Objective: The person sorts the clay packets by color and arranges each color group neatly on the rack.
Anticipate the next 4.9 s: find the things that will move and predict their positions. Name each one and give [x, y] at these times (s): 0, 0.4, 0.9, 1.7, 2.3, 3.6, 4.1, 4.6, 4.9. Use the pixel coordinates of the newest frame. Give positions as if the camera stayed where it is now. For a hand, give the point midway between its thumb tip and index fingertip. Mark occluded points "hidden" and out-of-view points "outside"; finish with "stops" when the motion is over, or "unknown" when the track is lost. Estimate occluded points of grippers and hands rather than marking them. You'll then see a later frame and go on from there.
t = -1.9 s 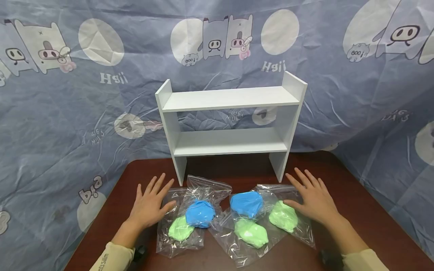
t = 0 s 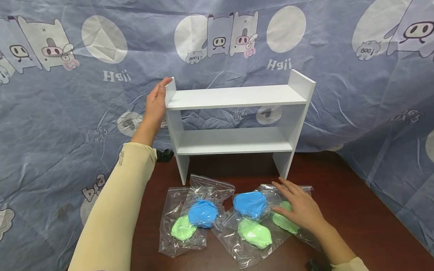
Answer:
blue clay in clear zip bag: [250, 204] [250, 204] [250, 204] [250, 204] [249, 203] [250, 202] [252, 197] [253, 191] [252, 183]
right hand: [277, 196] [272, 198] [263, 198] [258, 202] [259, 205] [260, 204] [262, 199] [265, 195] [265, 187]

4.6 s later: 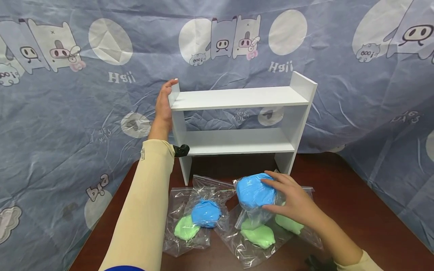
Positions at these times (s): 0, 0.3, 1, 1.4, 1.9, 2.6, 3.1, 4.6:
blue clay in clear zip bag: [256, 190] [256, 181] [252, 147] [253, 119] [242, 96] [220, 87] [208, 92] [204, 97]
right hand: [268, 194] [268, 186] [267, 153] [267, 127] [254, 103] [230, 91] [216, 94] [217, 88]

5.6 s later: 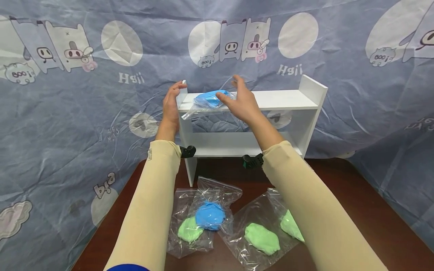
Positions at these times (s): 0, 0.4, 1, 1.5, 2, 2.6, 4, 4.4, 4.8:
right hand: [230, 83] [234, 84] [235, 96] [240, 112] [237, 134] [231, 168] [221, 208] [220, 213] [220, 215]

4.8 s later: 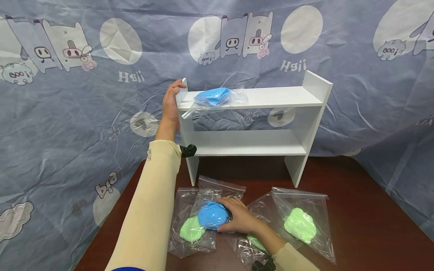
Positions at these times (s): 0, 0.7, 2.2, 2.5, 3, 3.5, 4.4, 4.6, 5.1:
blue clay in clear zip bag: [214, 215] [214, 215] [218, 205] [222, 203] [229, 197] [238, 190] [266, 153] [272, 139] [279, 105]
right hand: [221, 215] [222, 214] [227, 204] [230, 203] [239, 197] [248, 189] [279, 153] [285, 140] [291, 105]

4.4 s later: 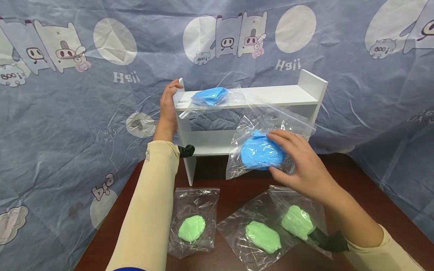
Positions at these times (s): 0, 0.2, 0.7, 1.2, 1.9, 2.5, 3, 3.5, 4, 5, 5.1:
blue clay in clear zip bag: [262, 152] [268, 138] [274, 104] [267, 91] [262, 92] stops
right hand: [275, 152] [280, 139] [286, 104] [278, 89] [271, 86] [272, 86] [274, 85] [274, 84] [278, 90] [289, 136] [289, 143]

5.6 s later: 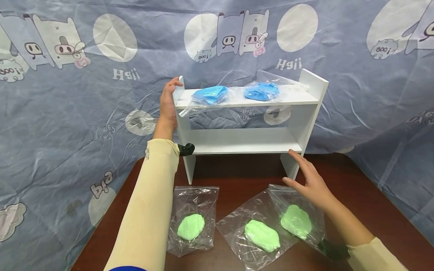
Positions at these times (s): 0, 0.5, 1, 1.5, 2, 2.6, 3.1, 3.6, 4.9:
green clay in clear zip bag: [296, 221] [296, 221] [296, 221] [296, 221] [296, 221] [297, 222] [297, 222] [297, 218] [294, 208]
right hand: [292, 166] [296, 185] [300, 204] [302, 212] [300, 219] [297, 221] [298, 221] [298, 218] [297, 209]

